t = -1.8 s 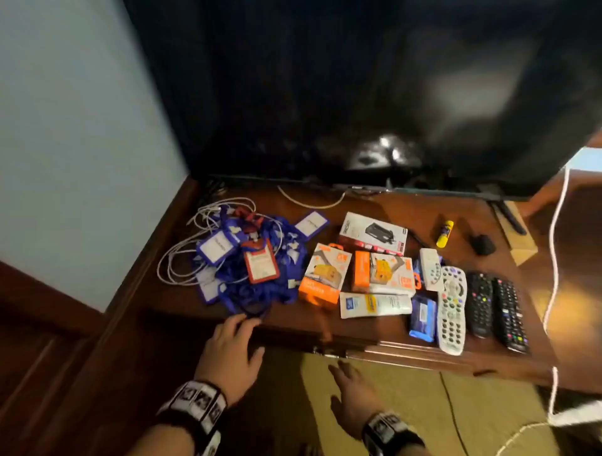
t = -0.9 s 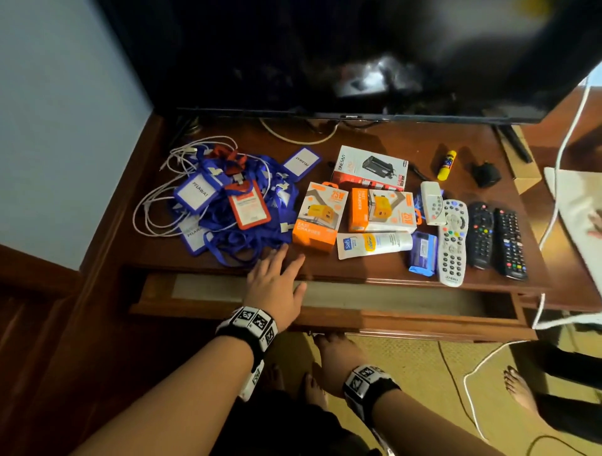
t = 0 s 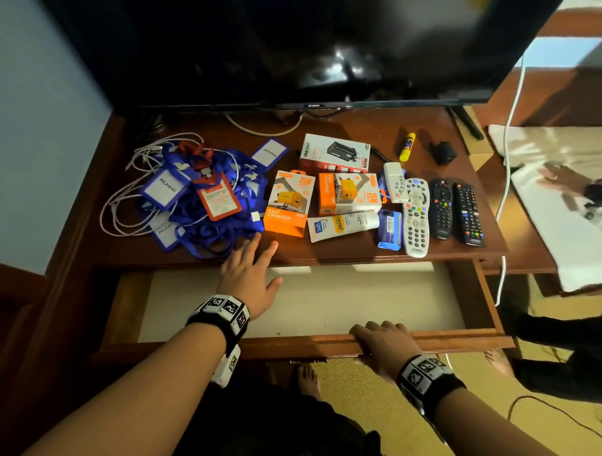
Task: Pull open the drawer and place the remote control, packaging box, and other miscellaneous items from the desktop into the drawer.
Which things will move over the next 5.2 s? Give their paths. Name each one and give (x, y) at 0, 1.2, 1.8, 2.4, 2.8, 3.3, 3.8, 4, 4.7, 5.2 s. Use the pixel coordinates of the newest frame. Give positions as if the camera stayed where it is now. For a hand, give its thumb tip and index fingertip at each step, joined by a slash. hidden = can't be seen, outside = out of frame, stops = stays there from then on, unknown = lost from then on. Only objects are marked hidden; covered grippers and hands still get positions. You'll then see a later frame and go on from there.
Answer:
wooden drawer: (301, 310) (309, 337) stops
dark blue pack with barcode: (389, 229) (387, 228) (396, 303) (409, 336) (428, 344) stops
white lotion tube: (342, 225) (342, 225) (342, 225) (352, 228) (350, 237) (356, 316) (367, 332) (375, 353) stops
large white remote: (417, 217) (417, 217) (417, 217) (417, 217) (422, 214) (433, 254) (444, 326) (431, 321) (435, 337) (435, 336)
rounded black remote: (441, 209) (441, 209) (441, 209) (441, 209) (441, 209) (441, 209) (441, 209) (441, 209) (445, 200) (450, 267)
rectangular black remote: (468, 213) (468, 213) (468, 213) (468, 213) (468, 213) (468, 213) (468, 213) (468, 213) (468, 213) (481, 216)
left hand: (280, 275)/(274, 239) (282, 276)/(273, 238) (322, 256)/(315, 236) (344, 244)/(336, 218) (347, 254)/(329, 234) (358, 335)/(335, 323) (364, 340)/(347, 334) (380, 308)/(363, 313) (458, 214)/(422, 200) (469, 279)/(436, 285)
right hand: (355, 358)/(353, 334) (373, 246)/(392, 198) (383, 331)/(382, 282) (395, 351)/(396, 319) (412, 227)/(439, 213) (428, 289)/(449, 278) (442, 359)/(456, 340) (434, 355)/(446, 334) (437, 338)/(447, 340) (470, 224)/(488, 210)

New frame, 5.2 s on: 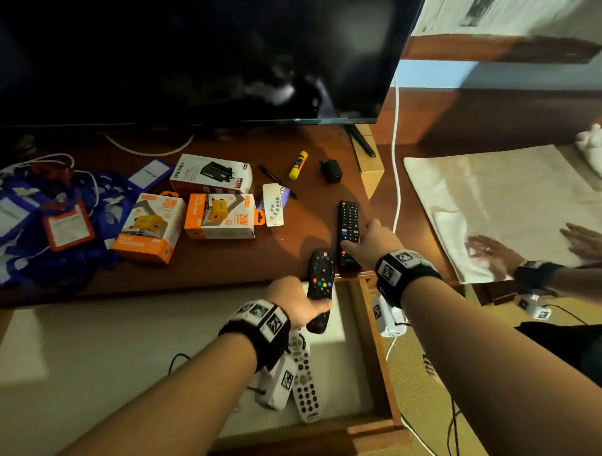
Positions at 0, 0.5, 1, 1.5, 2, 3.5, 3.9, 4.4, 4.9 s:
dark blue pack with barcode: (278, 380) (278, 380) (276, 380) (274, 379) (261, 373) (203, 358) (203, 363) (185, 380) (185, 380)
white lotion tube: (231, 391) (231, 391) (231, 391) hidden hidden (211, 384) (214, 394) (216, 364) (218, 337)
rounded black remote: (320, 290) (312, 346) (326, 345) (321, 348) (319, 358) (234, 373) stops
rectangular black remote: (349, 235) (345, 280) (344, 348) (335, 343) (299, 352) stops
small white remote: (273, 204) (273, 204) (273, 204) (273, 204) (273, 204) (293, 221) (284, 361) (282, 385) (284, 397)
left hand: (334, 302)/(304, 311) (321, 351)/(303, 365) (333, 356)/(311, 363) (278, 357)/(267, 335) (266, 384)/(260, 353) (243, 348)/(244, 322) (252, 366)/(247, 345) (246, 373)/(243, 352) (246, 372)/(242, 352)
right hand: (343, 243)/(366, 228) (341, 299)/(357, 282) (352, 367)/(355, 359) (350, 361)/(348, 362) (317, 346)/(303, 308) (292, 235)/(301, 236) (287, 362)/(293, 358) (283, 366)/(277, 365) (277, 372)/(276, 359)

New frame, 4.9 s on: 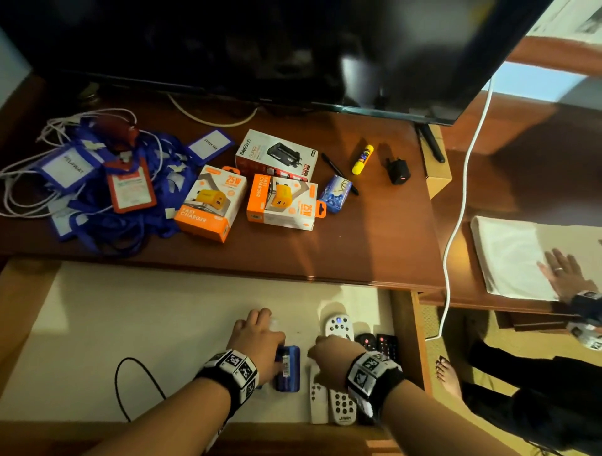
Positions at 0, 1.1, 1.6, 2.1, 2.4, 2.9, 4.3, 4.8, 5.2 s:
white lotion tube: (273, 329) (271, 389) stops
blue patterned pack: (336, 193) (339, 238) (355, 316) (302, 345) (303, 341) (304, 339) (297, 352) stops
orange charger box: (212, 202) (212, 202) (212, 202) (212, 202) (212, 202) (215, 198) (212, 344) (192, 361) (181, 370)
orange charger box: (282, 201) (282, 201) (282, 201) (282, 201) (282, 201) (282, 201) (283, 209) (263, 270) (251, 374)
left hand: (285, 364)/(281, 342) (263, 376)/(286, 328) (292, 377)/(291, 355) (278, 362)/(273, 354) (235, 270)/(225, 273) (228, 228)/(203, 202) (220, 378)/(200, 321) (207, 383)/(169, 315) (195, 370)/(197, 323)
right hand: (317, 370)/(315, 356) (335, 257)/(344, 221) (335, 336)/(359, 312) (309, 327)/(309, 315) (308, 328)/(311, 303) (309, 337)/(309, 317) (284, 238)/(297, 201) (279, 310)/(271, 248) (258, 376)/(224, 345)

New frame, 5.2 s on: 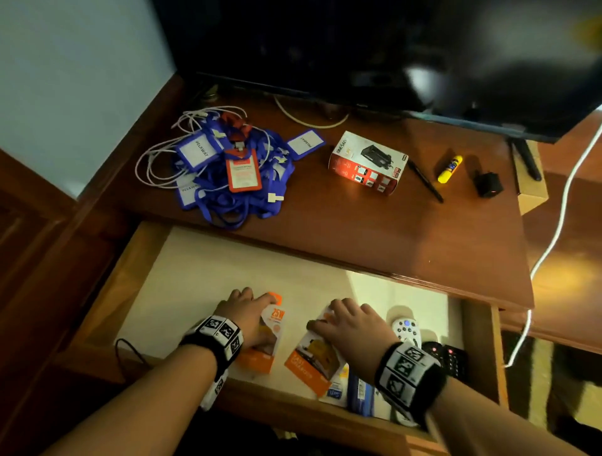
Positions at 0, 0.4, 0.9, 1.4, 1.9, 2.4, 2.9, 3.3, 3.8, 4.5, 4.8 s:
orange charger box: (262, 337) (250, 349) (267, 353) (272, 353) (273, 375) (268, 353) (274, 338) stops
orange charger box: (318, 355) (299, 364) (306, 364) (310, 351) stops
white and red charger box: (368, 163) (368, 163) (368, 163) (364, 160) (347, 225) (307, 300) (299, 296) (317, 298) stops
yellow glue stick: (450, 168) (450, 168) (450, 168) (450, 168) (450, 168) (450, 168) (450, 168) (450, 168) (454, 167) (467, 261) (435, 316)
black plug adapter: (487, 184) (487, 184) (487, 184) (487, 184) (487, 184) (487, 184) (487, 184) (487, 184) (488, 221) (490, 287) (477, 294)
black pen: (426, 181) (426, 181) (426, 181) (426, 181) (426, 181) (426, 181) (426, 181) (426, 181) (426, 181) (419, 186) (425, 216)
left hand: (276, 339)/(278, 298) (266, 349)/(265, 313) (280, 347)/(282, 315) (284, 340)/(287, 304) (304, 348)/(308, 323) (276, 345)/(266, 308) (271, 326)/(257, 319) (339, 259)/(325, 267) (396, 233)/(383, 237) (415, 196)/(435, 188) (416, 213)/(417, 208)
right hand: (337, 353)/(309, 319) (305, 352)/(280, 331) (320, 340)/(294, 327) (373, 200)/(380, 152) (355, 256)/(370, 228) (314, 323)/(325, 275) (310, 321)/(314, 274) (427, 217)/(424, 221) (443, 174)/(459, 157) (469, 294)/(476, 282) (448, 338)/(440, 325)

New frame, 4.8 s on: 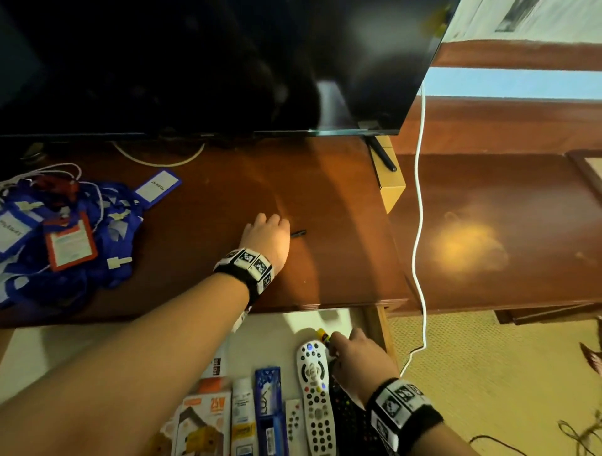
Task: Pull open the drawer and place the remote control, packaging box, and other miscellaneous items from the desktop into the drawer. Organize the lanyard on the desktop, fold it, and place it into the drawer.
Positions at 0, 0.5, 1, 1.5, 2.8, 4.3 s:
yellow glue stick: (325, 337) (333, 331) (341, 326) (349, 321) hidden hidden
black plug adapter: (351, 305) (345, 316) (341, 325) (347, 337) hidden hidden
black pen: (295, 234) (293, 358) (314, 318) (325, 316) hidden hidden
red lanyard with badge: (70, 243) (70, 243) (70, 243) (70, 243) (70, 243) outside
left hand: (280, 236)/(283, 229) (288, 362)/(286, 368) (311, 330)/(305, 335) (321, 324)/(318, 335) (62, 280)/(51, 253) (0, 147)/(17, 157)
right hand: (338, 357)/(331, 344) (345, 331)/(342, 331) (354, 332)/(359, 312) (361, 348)/(358, 343) (99, 254)/(126, 232) outside

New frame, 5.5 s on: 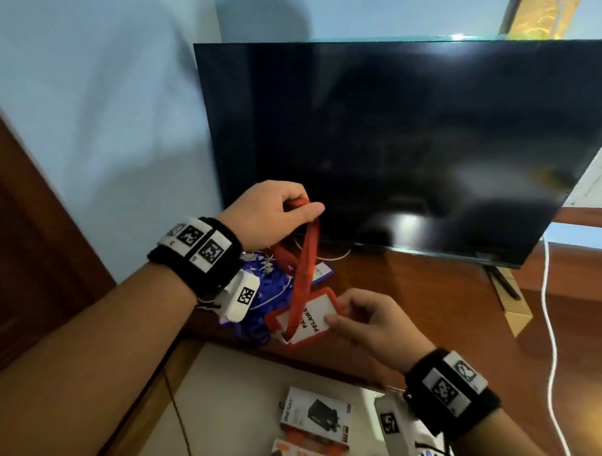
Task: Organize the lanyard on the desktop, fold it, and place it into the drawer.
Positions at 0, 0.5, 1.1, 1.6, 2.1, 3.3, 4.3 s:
red lanyard with badge: (306, 316) (371, 235) (278, 295) (296, 273) (246, 349) (249, 435) outside
left hand: (324, 206)/(308, 221) (310, 334)/(299, 358) (264, 242)/(249, 251) (262, 311)/(250, 323) (235, 321)/(237, 321) (248, 427)/(246, 423) outside
right hand: (326, 321)/(332, 322) (382, 252)/(382, 249) (291, 304)/(303, 296) (307, 284)/(315, 284) (254, 350)/(266, 345) (275, 406)/(286, 399) (287, 311)/(297, 323)

